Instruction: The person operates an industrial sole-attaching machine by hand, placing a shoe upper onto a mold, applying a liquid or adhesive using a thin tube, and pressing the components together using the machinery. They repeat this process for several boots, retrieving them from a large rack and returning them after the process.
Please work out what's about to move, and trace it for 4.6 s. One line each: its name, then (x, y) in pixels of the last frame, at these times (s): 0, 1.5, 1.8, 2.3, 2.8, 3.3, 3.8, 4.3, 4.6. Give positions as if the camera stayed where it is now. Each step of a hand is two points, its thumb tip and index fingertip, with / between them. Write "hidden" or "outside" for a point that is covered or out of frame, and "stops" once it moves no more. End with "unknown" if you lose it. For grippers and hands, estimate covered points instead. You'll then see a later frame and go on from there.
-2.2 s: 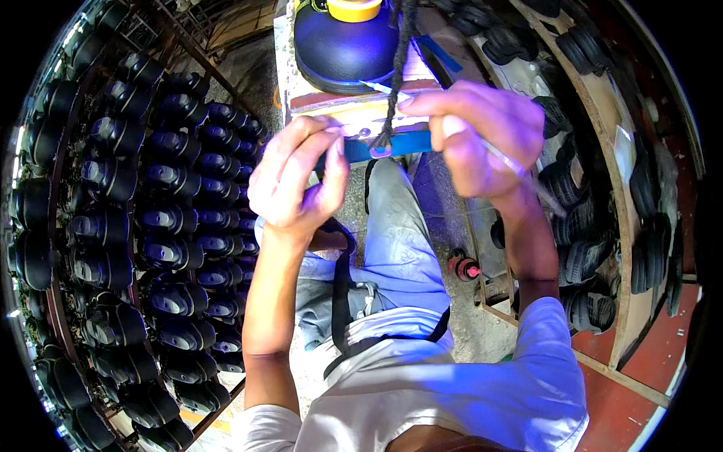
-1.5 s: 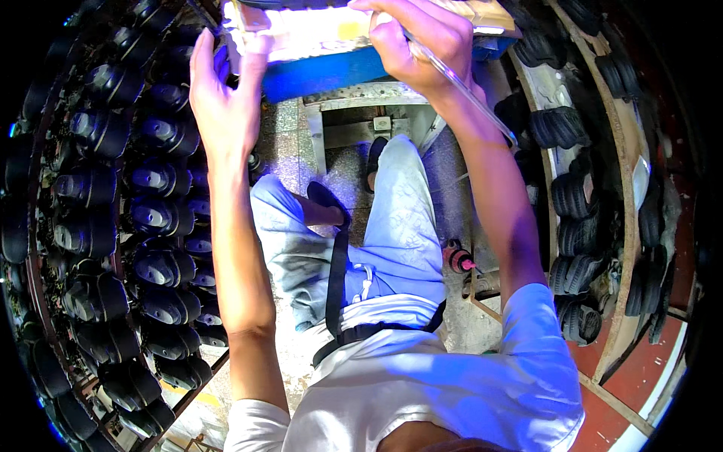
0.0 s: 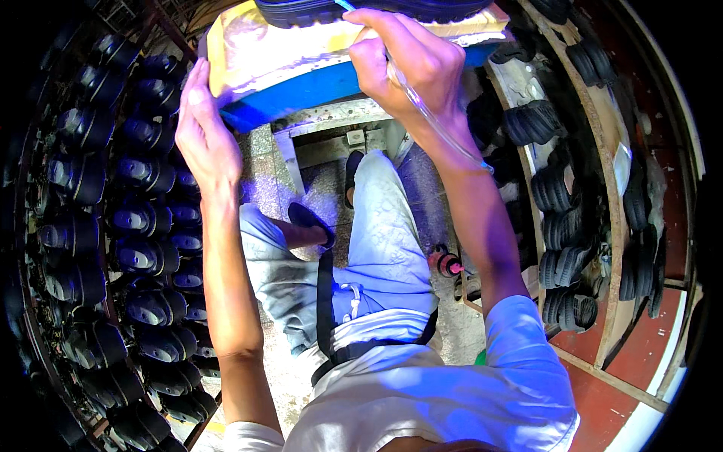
black shoe upper on green last: (361, 3) outside outside outside (209, 48) (227, 212) (154, 300) hidden hidden
thin applicator pen with clear tube: (390, 62) (551, 147) hidden hidden hidden hidden (149, 168) hidden hidden
blue turntable with yellow foam pad: (333, 70) (321, 59) (320, 98) (346, 54) stops
black rubber sole: (367, 17) (340, 25) (354, 23) (377, 3) outside outside stops
left hand: (194, 88)/(204, 62) (189, 54)/(191, 40) (275, 111)/(262, 76) outside (180, 142)/(157, 66) (200, 184)/(228, 171) (195, 308)/(121, 224) unknown
right hand: (373, 40)/(361, 13) (539, 115)/(515, 70) (369, 64)/(401, 19) (392, 22)/outside (389, 26)/outside (399, 20)/outside (243, 348)/(120, 256) unknown

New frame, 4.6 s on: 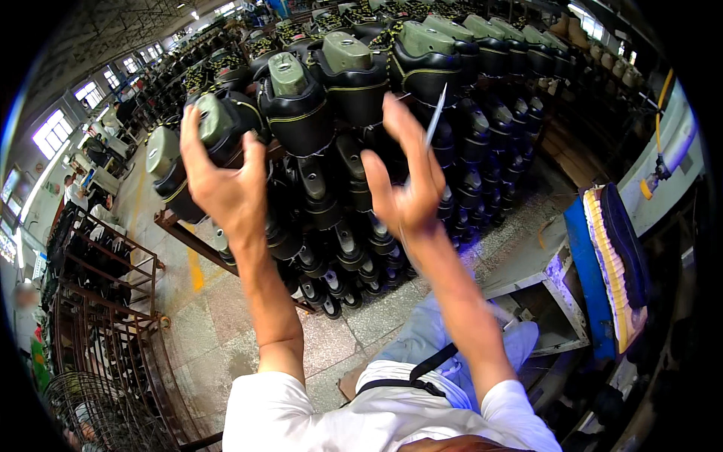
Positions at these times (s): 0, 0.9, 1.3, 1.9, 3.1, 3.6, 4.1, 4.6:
black shoe upper on green last: (226, 127) (540, 365) (631, 245) (646, 244) (643, 246) (643, 245) (640, 247) (636, 245)
black rubber sole: (625, 249) (625, 249) (632, 286) (618, 254) (614, 257) (612, 253) (608, 248) (608, 247)
left hand: (249, 131)/(198, 106) (520, 298)/(548, 286) (589, 241)/(615, 194) (612, 238)/(628, 201) (616, 240)/(625, 203) (611, 213)/(620, 184) (606, 200)/(616, 180) (604, 213)/(612, 188)
right hand: (369, 152)/(386, 117) (560, 385)/(540, 338) (635, 306)/(651, 297) (633, 301)/(648, 282) (633, 302)/(650, 279) (637, 299)/(649, 283) (642, 299)/(649, 286) (648, 330)/(656, 316)

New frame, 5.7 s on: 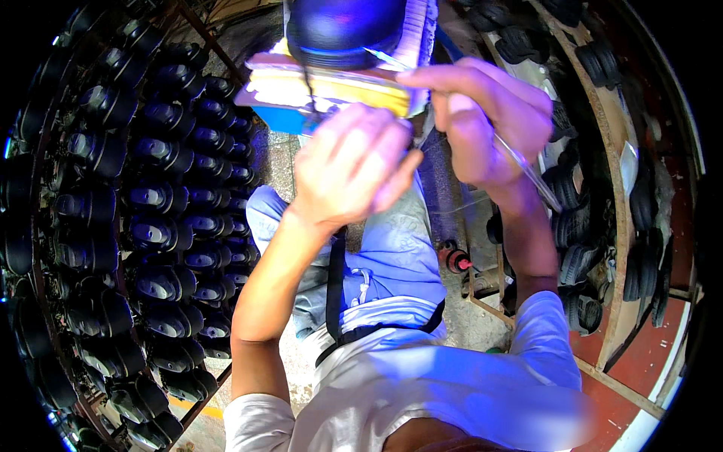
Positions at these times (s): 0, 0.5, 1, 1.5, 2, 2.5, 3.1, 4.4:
black shoe upper on green last: (345, 23) (381, 10) (409, 3) (399, 3) (392, 2) outside outside (450, 26)
thin applicator pen with clear tube: (469, 113) (438, 47) (482, 83) (398, 63) (453, 75) (546, 117) (594, 112) hidden
blue turntable with yellow foam pad: (333, 90) (341, 51) (380, 70) (341, 59) (371, 56) (365, 68) (339, 64) (362, 39)
black rubber sole: (342, 59) (299, 10) (407, 25) (337, 12) (382, 11) (382, 33) (344, 35) outside
left hand: (409, 152)/(401, 124) (268, 60)/(214, 54) (310, 33)/(289, 11) (218, 70)/(235, 44) (217, 45)/(226, 31) (230, 2)/(246, 1) outside (534, 137)/(572, 152)
right hand: (455, 85)/(412, 69) (413, 22)/(395, 5) (472, 60)/(450, 41) (378, 33)/(361, 12) (441, 45)/(437, 23) (529, 96)/(519, 71) (600, 106)/(569, 84) (512, 30)/outside

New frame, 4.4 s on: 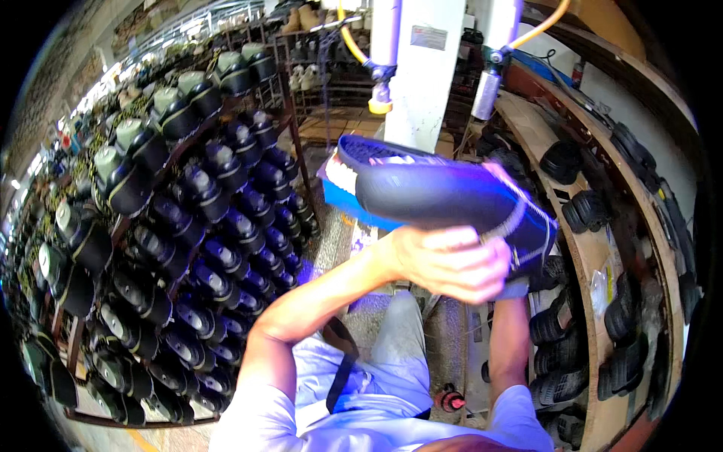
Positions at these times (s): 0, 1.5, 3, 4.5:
black shoe upper on green last: (452, 209) (51, 290) hidden (86, 303)
left hand: (479, 269)/(495, 272) (27, 294)/(22, 281) (483, 347)/(481, 342) (121, 419)/(115, 424)
right hand: (493, 207)/(496, 178) (239, 345)/(221, 348) (456, 410)/(448, 405) (258, 365)/(256, 366)

